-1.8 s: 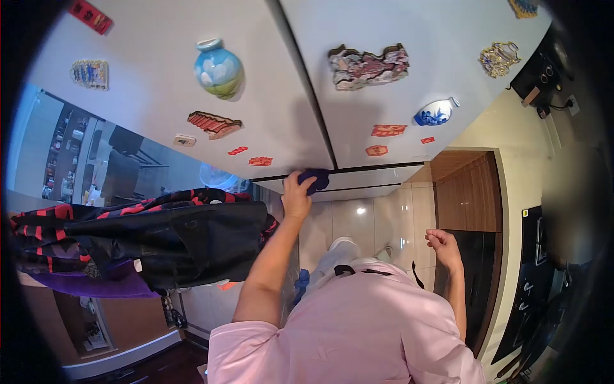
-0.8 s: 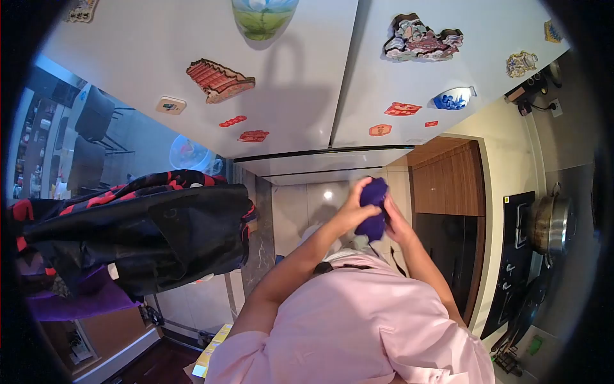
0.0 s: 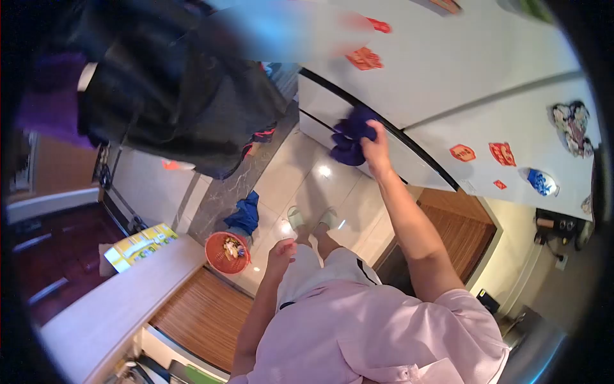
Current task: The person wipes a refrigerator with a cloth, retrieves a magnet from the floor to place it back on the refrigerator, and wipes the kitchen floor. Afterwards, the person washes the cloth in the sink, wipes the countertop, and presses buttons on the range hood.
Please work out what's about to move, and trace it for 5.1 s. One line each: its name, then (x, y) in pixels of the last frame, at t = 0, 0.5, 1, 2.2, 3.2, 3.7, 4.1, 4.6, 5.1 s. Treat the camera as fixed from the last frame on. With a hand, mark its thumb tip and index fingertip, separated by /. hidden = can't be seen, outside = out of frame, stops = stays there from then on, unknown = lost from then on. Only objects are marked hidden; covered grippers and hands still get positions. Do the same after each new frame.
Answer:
purple cloth: (353, 135) (326, 100) (377, 140) (307, 128) (352, 163) (305, 129) (327, 144) (303, 128) (298, 124)
left hand: (291, 249)/(291, 241) (268, 279)/(267, 275) (333, 272)/(331, 268) (288, 198)/(287, 195) (274, 192)/(272, 189) (275, 191)/(273, 187) (275, 192)/(272, 189) stops
right hand: (364, 140)/(368, 125) (327, 115)/(325, 107) (374, 148)/(368, 142) (312, 139)/(308, 136) (355, 172)/(351, 168) (310, 136)/(307, 133) (329, 150)/(330, 148) (301, 131)/(300, 128) (298, 124)/(296, 121)

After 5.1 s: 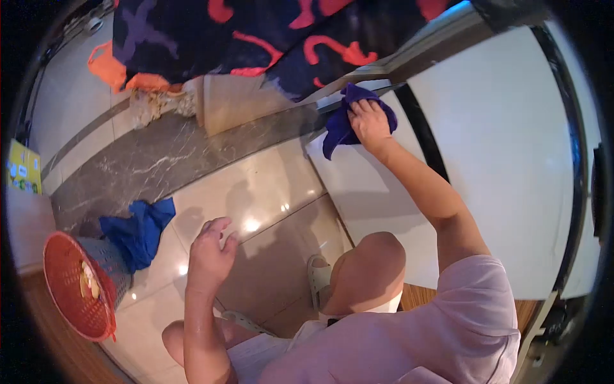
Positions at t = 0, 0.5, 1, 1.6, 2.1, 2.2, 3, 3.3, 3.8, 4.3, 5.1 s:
purple cloth: (355, 117) (414, 178) (447, 303) (462, 204) (398, 114) (389, 138) (376, 130) (359, 148) (121, 233) (118, 295) (125, 296)
red-rimmed trash basket: (85, 283) (85, 283) (85, 283) (85, 283) (85, 283) (85, 283) (75, 291) (73, 311) stops
left hand: (231, 237)/(226, 223) (205, 231)/(201, 221) (205, 218)/(203, 206) (218, 216)/(215, 205) (217, 243)/(209, 230) (212, 244)/(200, 228) (92, 291)/(90, 284) (94, 323)/(91, 313) (90, 327)/(88, 318) (101, 366)/(105, 351) unknown
right hand: (356, 118)/(354, 111) (426, 197)/(421, 175) (453, 306)/(452, 295) (470, 194)/(471, 183) (417, 107)/(409, 95) (406, 122)/(397, 111) (402, 117)/(388, 105) (374, 131)/(360, 121) (110, 213)/(106, 203) (117, 283)/(111, 262) (139, 301)/(116, 296)

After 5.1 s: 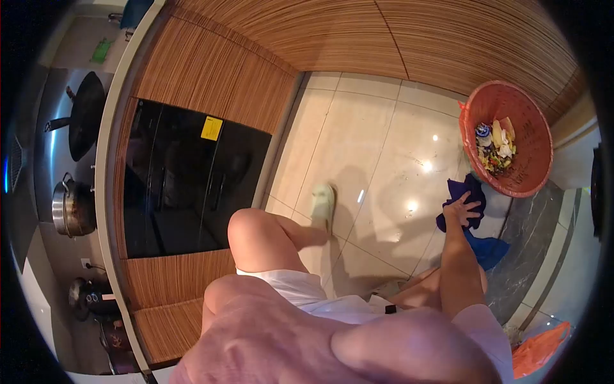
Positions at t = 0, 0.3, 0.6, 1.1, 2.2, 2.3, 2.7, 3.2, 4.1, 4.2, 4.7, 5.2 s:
purple cloth: (463, 203) (463, 202) (462, 201) (412, 149) (373, 106) (356, 118) (426, 153) (440, 191) (380, 246) (374, 253) (403, 350) (370, 329)
left hand: outside (157, 297)/(337, 273) (217, 137)/(283, 121) (242, 138)/(273, 139) (279, 156)/(285, 154) (284, 163)/(289, 156) (309, 168)/(317, 156) (342, 209)/(351, 202) (293, 304)/(304, 298) (294, 310)/(305, 303) (295, 314)/(307, 309) (285, 316)/(295, 311)
right hand: (450, 209)/(471, 191) (455, 207)/(471, 191) (455, 204)/(470, 192) (403, 166)/(405, 155) (365, 115)/(365, 109) (351, 130)/(349, 125) (417, 170)/(420, 158) (426, 186)/(436, 183) (362, 248)/(371, 244) (356, 260)/(361, 254) (391, 351)/(399, 348) (368, 322)/(374, 329)

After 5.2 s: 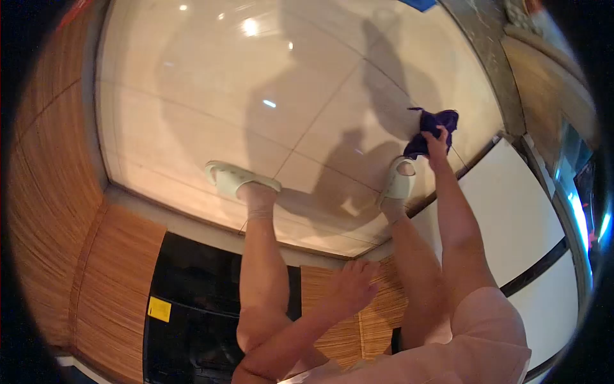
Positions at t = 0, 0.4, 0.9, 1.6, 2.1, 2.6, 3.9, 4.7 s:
purple cloth: (432, 132) (245, 120) (276, 138) (495, 123) (475, 112) (493, 123) (451, 74) (239, 141)
left hand: (377, 284)/(374, 264) (348, 298)/(349, 276) (375, 285)/(372, 263) (387, 274)/(386, 255) (389, 275)/(388, 258) (377, 270)/(376, 251) (377, 282)/(376, 263) (331, 290)/(330, 265)
right hand: (421, 131)/(434, 125) (238, 143)/(234, 126) (282, 156)/(282, 154) (495, 130)/(506, 124) (475, 123)/(484, 114) (499, 110)/(495, 109) (440, 64)/(451, 62) (235, 141)/(232, 123)

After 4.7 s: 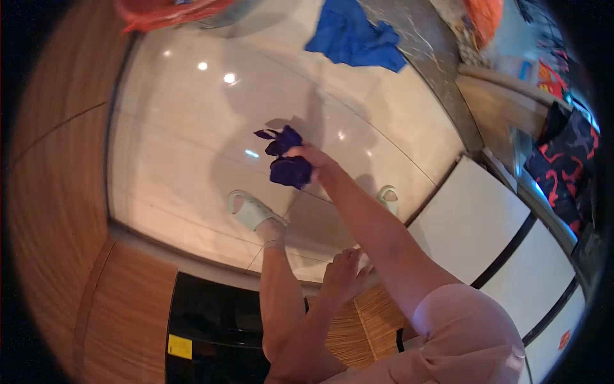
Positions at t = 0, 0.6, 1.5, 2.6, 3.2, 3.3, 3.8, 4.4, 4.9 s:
left hand: (365, 269)/(360, 250) (334, 318)/(327, 294) unknown

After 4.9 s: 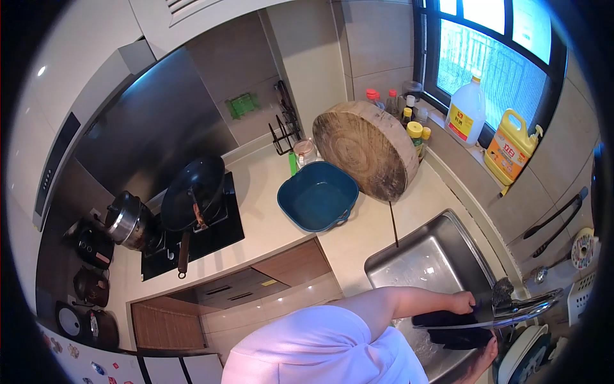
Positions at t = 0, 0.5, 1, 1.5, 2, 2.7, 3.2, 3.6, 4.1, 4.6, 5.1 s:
purple cloth: (455, 328) (447, 330) (472, 314) (473, 309) (445, 329) (459, 323) (445, 313) (435, 323) (436, 326) (434, 342) (410, 287)
left hand: (470, 312)/(467, 309) (482, 328)/(476, 323) (475, 288)/(471, 287) (471, 286)/(472, 297) (468, 310)/(465, 325) (484, 314)/(476, 321) (461, 295)/(455, 299) (439, 326)/(440, 326) (448, 317)/(449, 325) (436, 280)/(428, 278) (416, 255)/(411, 254)
right hand: (495, 339)/(492, 332) (452, 333)/(464, 322) (487, 337)/(492, 332) (471, 334)/(477, 325) (445, 335)/(457, 322) (468, 326)/(463, 320) (449, 326)/(449, 321) (427, 312)/(431, 309) (453, 316)/(450, 318) (417, 372)/(418, 365) (388, 284)/(388, 277)

